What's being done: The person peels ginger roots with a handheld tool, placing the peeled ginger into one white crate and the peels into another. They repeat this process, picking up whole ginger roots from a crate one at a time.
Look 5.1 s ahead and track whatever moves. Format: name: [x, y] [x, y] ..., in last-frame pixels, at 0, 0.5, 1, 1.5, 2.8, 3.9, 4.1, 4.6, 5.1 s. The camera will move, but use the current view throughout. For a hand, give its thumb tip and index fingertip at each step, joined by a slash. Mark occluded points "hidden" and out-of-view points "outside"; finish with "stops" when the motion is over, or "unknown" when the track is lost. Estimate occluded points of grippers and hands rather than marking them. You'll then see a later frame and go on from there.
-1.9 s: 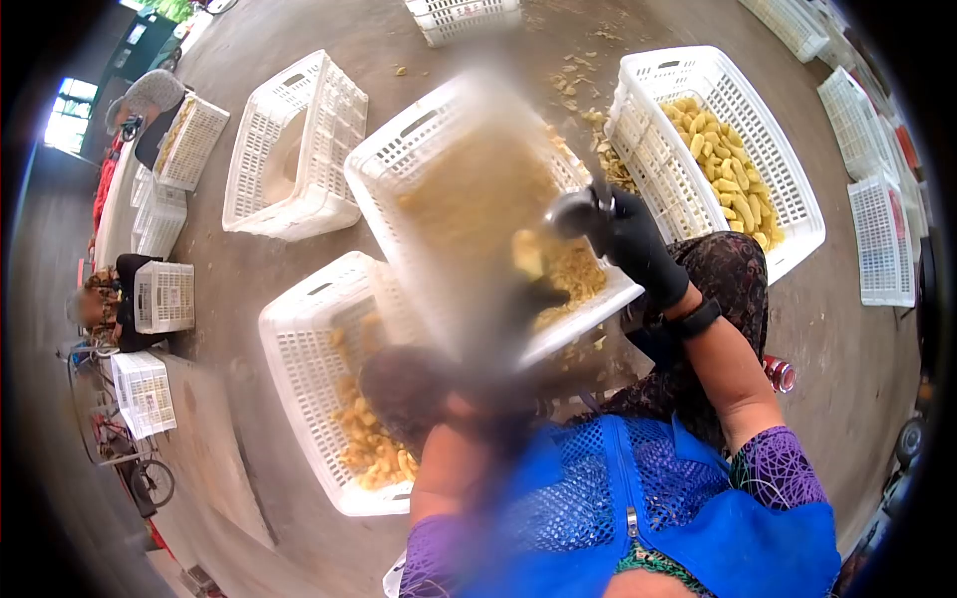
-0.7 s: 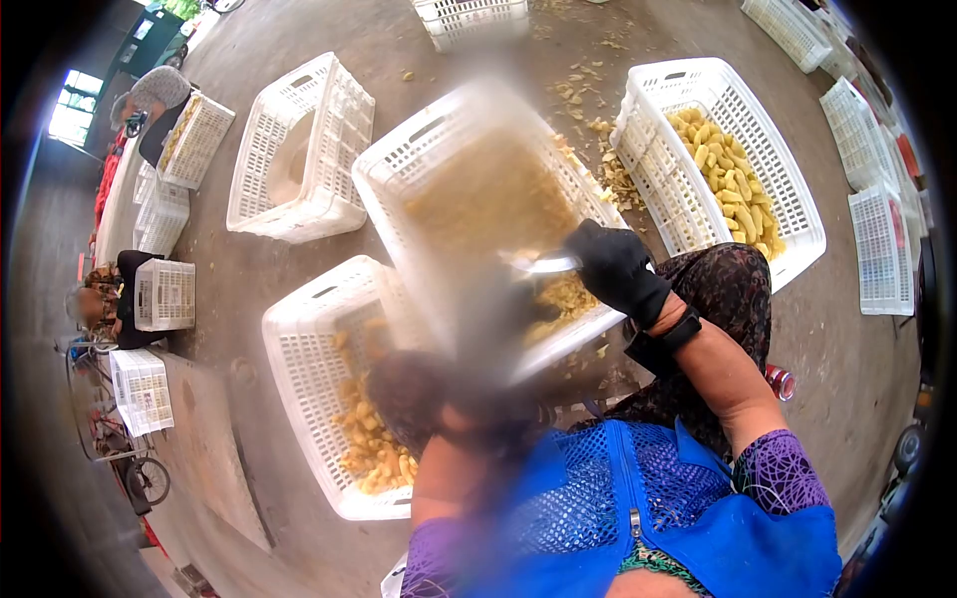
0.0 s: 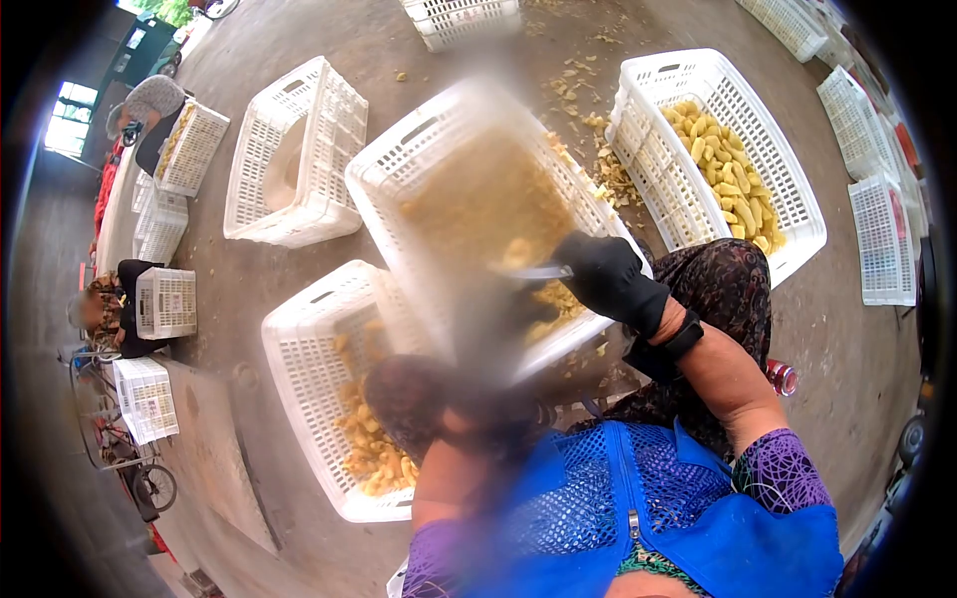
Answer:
metal peeling tool with curved blade: [555, 272] [556, 242] [580, 209] [567, 221] [580, 214] [574, 214] [582, 211] stops
small ginger piece: [517, 257] [527, 281] [532, 265] [532, 274] [539, 279] [548, 276] [552, 274] [546, 270] [541, 277]
left hand: [568, 326]/[549, 298] [550, 330]/[529, 306] [552, 317]/[534, 292] [544, 301]/[541, 300] [558, 299]/[549, 272] [549, 281]/[551, 258] [577, 320]/[552, 264] [594, 349]/[562, 286] [592, 343]/[558, 276]
right hand: [562, 267]/[563, 259] [577, 233]/[575, 232] [562, 241]/[549, 242] [567, 221]/[558, 228] [564, 226]/[559, 207] [564, 251]/[550, 241] [556, 236]/[558, 225] [565, 229]/[562, 229] [561, 233]/[561, 234]

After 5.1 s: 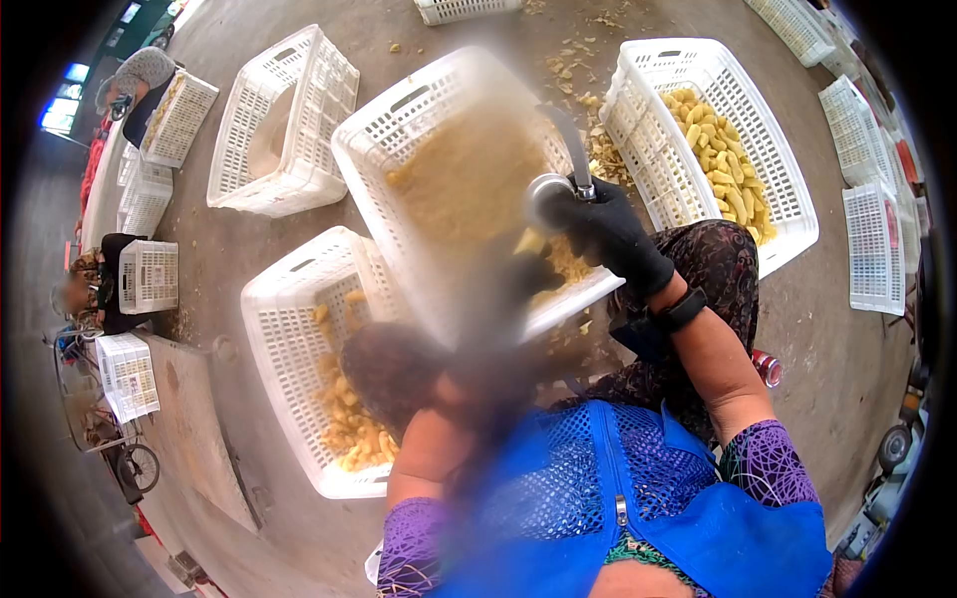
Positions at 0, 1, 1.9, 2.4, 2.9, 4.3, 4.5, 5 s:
metal peeling tool with curved blade: [576, 184] [559, 200] [560, 201] [581, 183] [588, 177] [538, 234] [541, 233] [547, 212]
small ginger piece: [529, 242] [519, 243] [513, 247] [521, 243] [527, 240] [510, 219] [515, 232] [487, 222]
left hand: [580, 313]/[547, 244] [565, 302]/[535, 250] [529, 252]/[515, 229] [526, 259]/[514, 240] [526, 253]/[509, 235] [536, 245]/[538, 243] [527, 259]/[528, 253] [514, 247]/[515, 237]
right hand: [551, 200]/[551, 202] [539, 219]/[537, 208] [547, 213]/[542, 202] [555, 195]/[556, 189] [561, 199]/[560, 195] [554, 224]/[545, 222] [547, 221]/[544, 221] [537, 217]/[551, 208]

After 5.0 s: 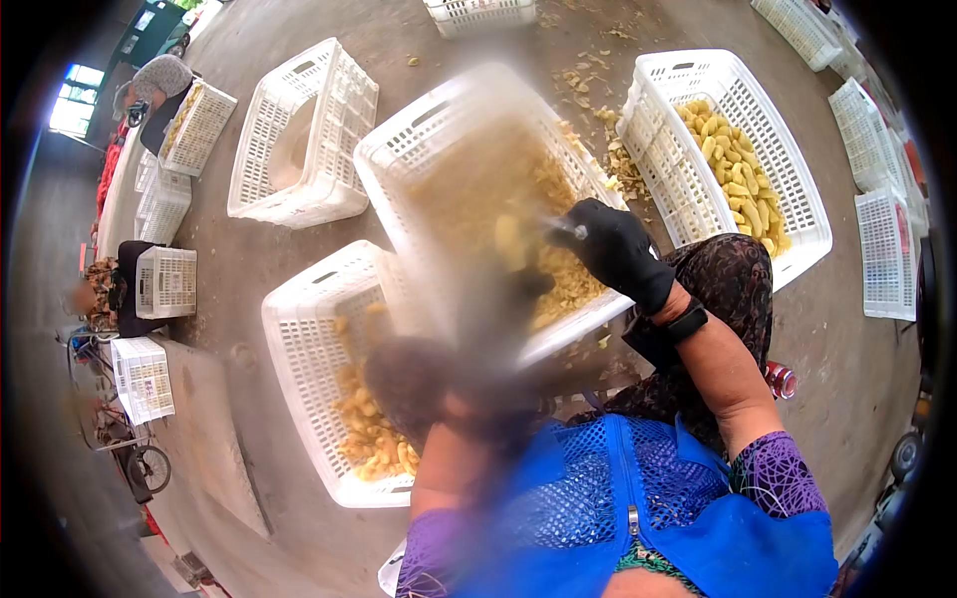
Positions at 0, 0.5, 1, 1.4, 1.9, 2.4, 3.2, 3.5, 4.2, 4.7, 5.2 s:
metal peeling tool with curved blade: [568, 229] [557, 249] [564, 247] [575, 217] [564, 247] [568, 251] [603, 190] [596, 182] [644, 206] [814, 146] [654, 156]
small ginger piece: [511, 239] [526, 235] [519, 240] [522, 249] [537, 238] [537, 243] [527, 242] [520, 239] hidden hidden hidden
left hand: [537, 264]/[538, 254] [547, 264]/[547, 250] [553, 283]/[550, 258] [545, 289]/[544, 274] [518, 247]/[536, 237] [561, 279]/[563, 243] [540, 270]/[538, 253] [535, 247]/[545, 229] [599, 265]/[600, 233] [478, 269]/[464, 245] [334, 356]/[331, 343]
right hand: [559, 233]/[573, 225] [576, 242]/[577, 238] [576, 239]/[580, 234] [578, 219]/[591, 212] [576, 244]/[576, 235] [582, 237]/[581, 236] [582, 204]/[579, 199] [594, 199]/[582, 189] [656, 226]/[629, 208] [803, 129]/[813, 115] [634, 165]/[638, 190]

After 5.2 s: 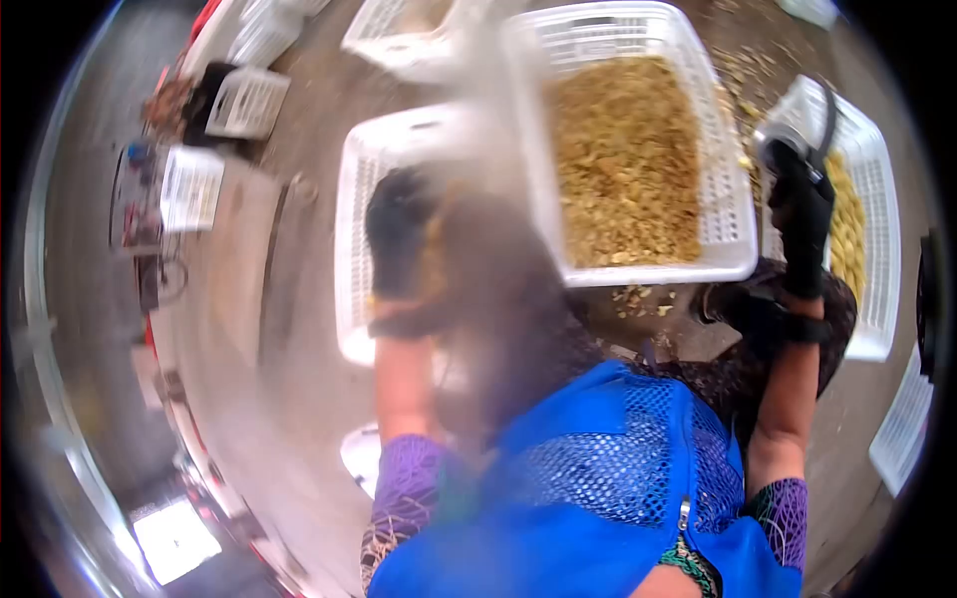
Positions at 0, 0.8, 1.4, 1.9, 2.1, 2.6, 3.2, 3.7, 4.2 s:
metal peeling tool with curved blade: [806, 149] [741, 141] [728, 140] [743, 136] [752, 136] [779, 141] [738, 146] [711, 151] [705, 156]
large knobby ginger root: hidden hidden hidden [378, 211] [388, 158] [700, 139] [680, 177] [674, 182] [676, 174]
left hand: [415, 188]/[417, 175] [432, 229]/[441, 222] [444, 232]/[444, 225] [387, 209]/[383, 192] [413, 180]/[394, 138] [710, 175]/[688, 136] [683, 221]/[687, 188] [691, 206]/[698, 163] [691, 209]/[692, 175]
right hand: [786, 146]/[781, 171] [728, 154]/[724, 170] [714, 151]/[712, 161] [728, 146]/[725, 171] [732, 140]/[735, 164] [752, 147]/[752, 162] [723, 149]/[721, 147] [697, 150]/[693, 151] [708, 164]/[708, 148]

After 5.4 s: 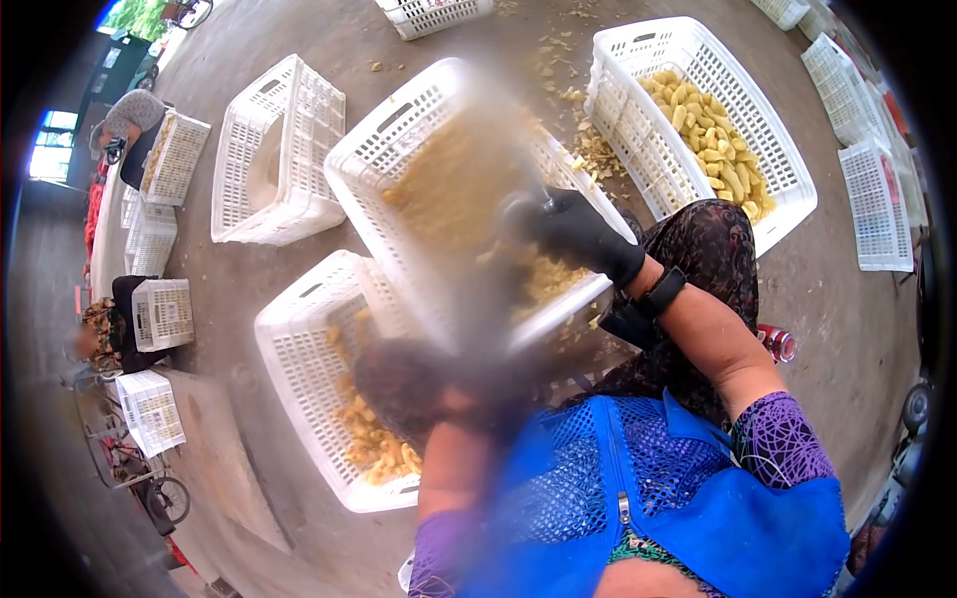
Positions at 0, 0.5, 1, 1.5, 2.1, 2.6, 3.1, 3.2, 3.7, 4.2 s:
metal peeling tool with curved blade: [535, 199] [538, 193] [547, 178] [562, 164] [542, 193] [552, 183] [555, 173] [548, 192] [553, 175] [544, 192]
large knobby ginger root: [501, 253] [509, 253] [505, 245] [495, 243] [515, 249] [522, 242] [511, 241] [515, 246] [517, 241] [517, 250]
left hand: [524, 271]/[526, 249] [512, 262]/[507, 250] [535, 269]/[520, 253] [512, 283]/[503, 276] [539, 276]/[532, 260] [544, 285]/[540, 277] [526, 292]/[524, 290] [534, 296]/[532, 294] [538, 295]/[537, 293] [540, 295]/[542, 294]
right hand: [524, 214]/[522, 216] [525, 206]/[527, 208] [532, 193]/[530, 194] [548, 182]/[549, 189] [534, 246]/[523, 226] [537, 206]/[530, 199] [538, 195]/[535, 191] [538, 204]/[531, 206] [539, 190]/[535, 199] [531, 198]/[524, 194]

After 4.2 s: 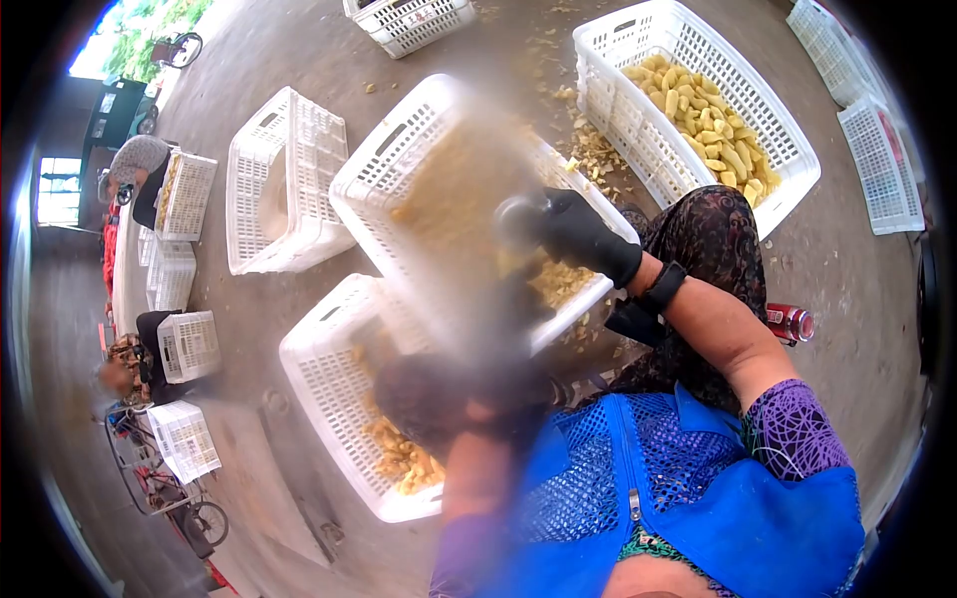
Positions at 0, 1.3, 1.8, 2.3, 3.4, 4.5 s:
metal peeling tool with curved blade: [532, 202] [543, 184] [539, 194] [554, 183] [536, 174] [535, 237]
large knobby ginger root: [514, 260] [516, 258] [513, 263] [516, 280] hidden [481, 264]
left hand: [541, 302]/[543, 301] [534, 292]/[532, 281] [525, 281]/[520, 272] [562, 300]/[522, 259] [542, 293]/[532, 269] [506, 272]/[494, 246]
right hand: [520, 209]/[514, 206] [529, 194]/[528, 204] [529, 206]/[520, 201] [550, 196]/[549, 220] [552, 195]/[532, 187] [533, 244]/[537, 234]

